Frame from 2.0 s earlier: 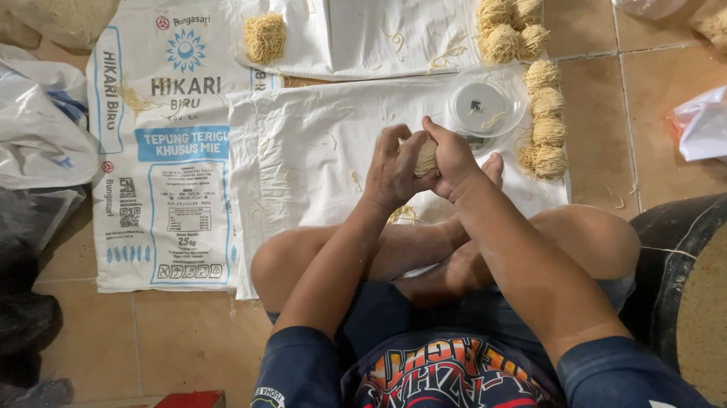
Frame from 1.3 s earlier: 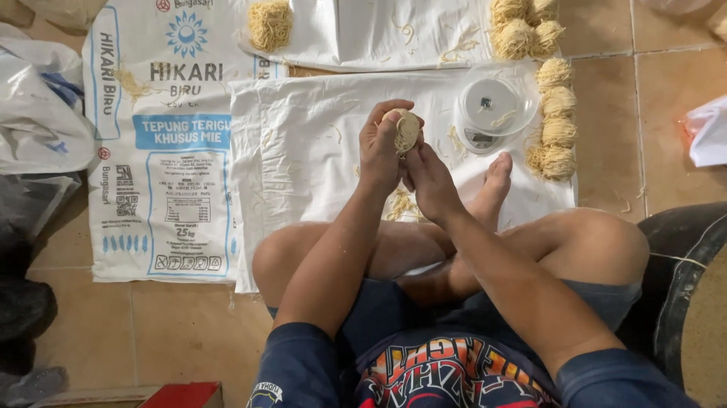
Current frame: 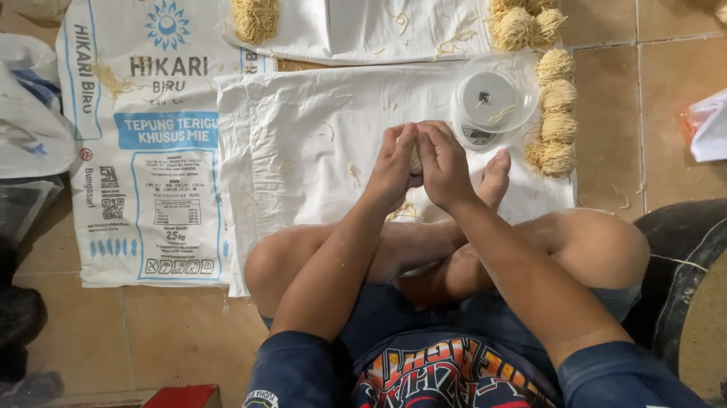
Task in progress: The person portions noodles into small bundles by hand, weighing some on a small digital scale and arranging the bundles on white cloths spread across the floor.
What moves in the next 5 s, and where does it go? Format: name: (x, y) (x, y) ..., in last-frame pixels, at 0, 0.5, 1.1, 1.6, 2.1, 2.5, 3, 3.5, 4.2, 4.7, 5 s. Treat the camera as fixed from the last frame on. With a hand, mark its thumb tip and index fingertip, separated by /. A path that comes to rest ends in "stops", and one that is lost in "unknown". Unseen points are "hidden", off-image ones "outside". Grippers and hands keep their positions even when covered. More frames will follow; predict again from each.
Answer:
yellow noodle bundle: (415, 162) (426, 152) (450, 39) outside outside outside outside outside hidden hidden hidden
yellow noodle bundle: (254, 18) (254, 18) (254, 18) (254, 18) (254, 18) (257, 18) (260, 18) (263, 19) (385, 139) (387, 155) (404, 151)
left hand: (407, 122)/(415, 132) (414, 119)/(431, 124) (416, 135)/(425, 91) (380, 108)/(404, 58) (387, 106)/(379, 72) (307, 76)/(287, 40) (285, 13)/(267, 9) (267, 18)/(262, 9) (391, 159)/(377, 113) (384, 160)/(373, 144) (389, 138)/(389, 126)
right hand: (418, 137)/(408, 134) (418, 175)/(422, 134) (449, 65)/(464, 39) unknown

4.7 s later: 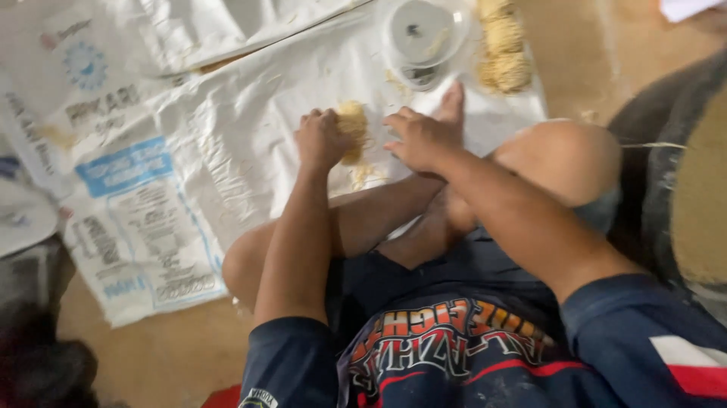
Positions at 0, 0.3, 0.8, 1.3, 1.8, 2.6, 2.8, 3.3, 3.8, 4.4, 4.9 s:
yellow noodle bundle: (351, 128) (354, 123) (346, 123) (348, 96) (350, 97) (348, 97) (352, 104) (376, 115) (344, 166) (362, 115) (361, 131)
left hand: (351, 133)/(336, 120) (337, 112)/(331, 100) (331, 98)/(318, 95) (339, 102)/(328, 95) (364, 126)/(347, 122) (350, 131)/(335, 122) (365, 123)/(316, 108) (376, 133)/(371, 129) (366, 152)/(366, 125) (372, 146)/(351, 117) (370, 143)/(358, 128)
right hand: (390, 142)/(390, 121) (392, 139)/(394, 118) (390, 136)/(394, 118) (391, 136)/(392, 113) (389, 138)/(388, 119) (383, 131)/(385, 110) (382, 134)/(379, 113) (389, 144)/(387, 119) (362, 152)/(331, 100) (362, 111)/(349, 103) (351, 138)/(336, 95)

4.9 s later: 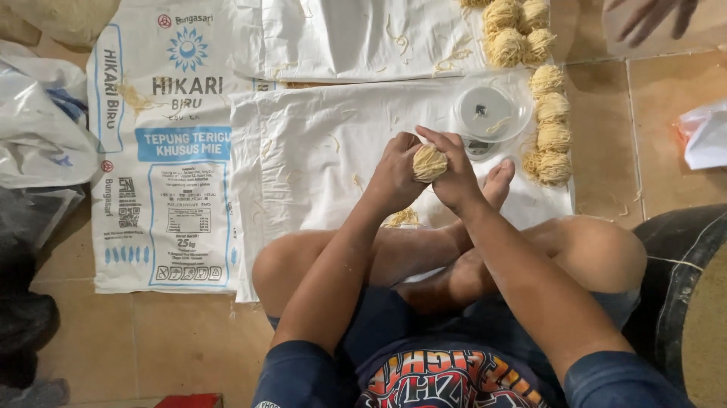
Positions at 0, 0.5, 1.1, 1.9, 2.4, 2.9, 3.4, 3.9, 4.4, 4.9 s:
yellow noodle bundle: (428, 163) (420, 166) (418, 180) (426, 183) (429, 167) (427, 166) (426, 165) (427, 174) (428, 181) (422, 178)
left hand: (432, 175)/(426, 160) (413, 177)/(408, 165) (422, 200)/(416, 187) (437, 197)/(422, 179) (436, 185)/(432, 132) (426, 168)/(424, 158) (434, 188)/(429, 144) (422, 174)/(419, 161) (432, 189)/(433, 162) (426, 188)/(420, 167)
right hand: (415, 168)/(416, 130) (432, 184)/(424, 144) (415, 185)/(426, 170) (430, 145)/(421, 162) (443, 127)/(428, 148) (440, 126)/(426, 148) (436, 122)/(422, 150) (431, 134)/(423, 155) (434, 134)/(426, 159) (428, 138)/(428, 160)

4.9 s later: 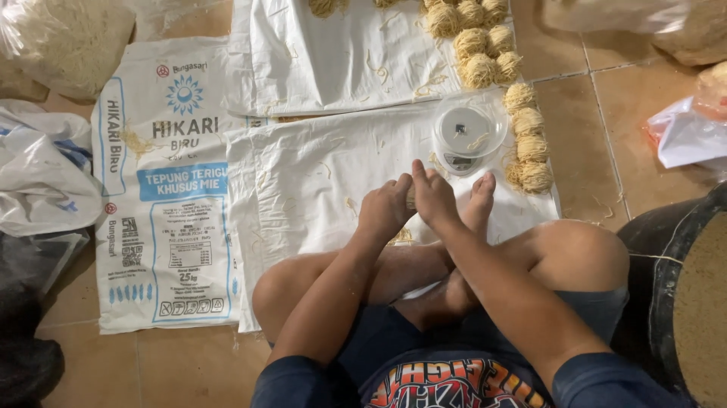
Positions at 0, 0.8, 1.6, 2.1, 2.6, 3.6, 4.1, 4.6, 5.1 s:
yellow noodle bundle: (410, 197) (413, 197) (422, 191) (422, 191) (421, 176) (410, 127) hidden hidden hidden
left hand: (415, 206)/(408, 187) (413, 214)/(409, 188) (426, 209)/(410, 187) (432, 203)/(414, 179) (442, 179)/(430, 152) (412, 125)/(415, 123) unknown
right hand: (412, 159)/(415, 180) (410, 156)/(412, 185) (424, 153)/(419, 180) (421, 161)/(416, 176) (438, 148)/(426, 140) (434, 163)/(452, 123) (437, 160)/(453, 124) (435, 152)/(451, 125) (530, 187)/(543, 163)

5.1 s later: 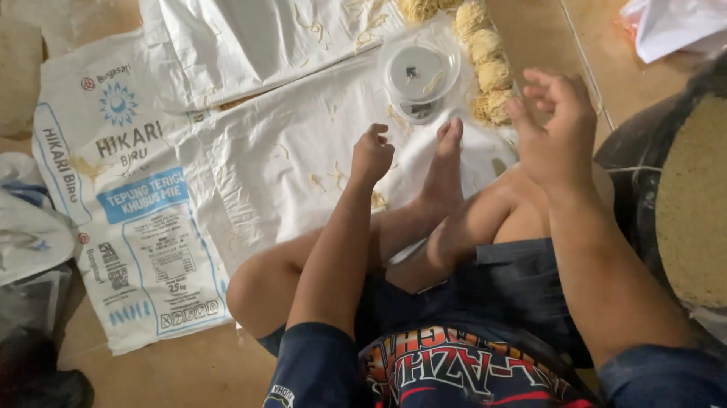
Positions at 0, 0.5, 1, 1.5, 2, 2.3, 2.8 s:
small white digital scale: (416, 82) (416, 82) (408, 79) (374, 115) stops
clear plastic bowl: (420, 68) (420, 68) (409, 61) (374, 97) (374, 97) (374, 97) hidden
left hand: (386, 150)/(386, 133) (400, 99)/(384, 92) (382, 96)/(367, 81) (353, 115)/(328, 106) (386, 162)/(381, 130) (383, 163)/(378, 135) (380, 177)/(381, 144)
right hand: (511, 110)/(522, 79) (491, 71)/(501, 59) (448, 54)/(436, 63) (430, 92)/(432, 85) (439, 128)/(442, 103) (431, 127)/(438, 112) (432, 132)/(441, 122)

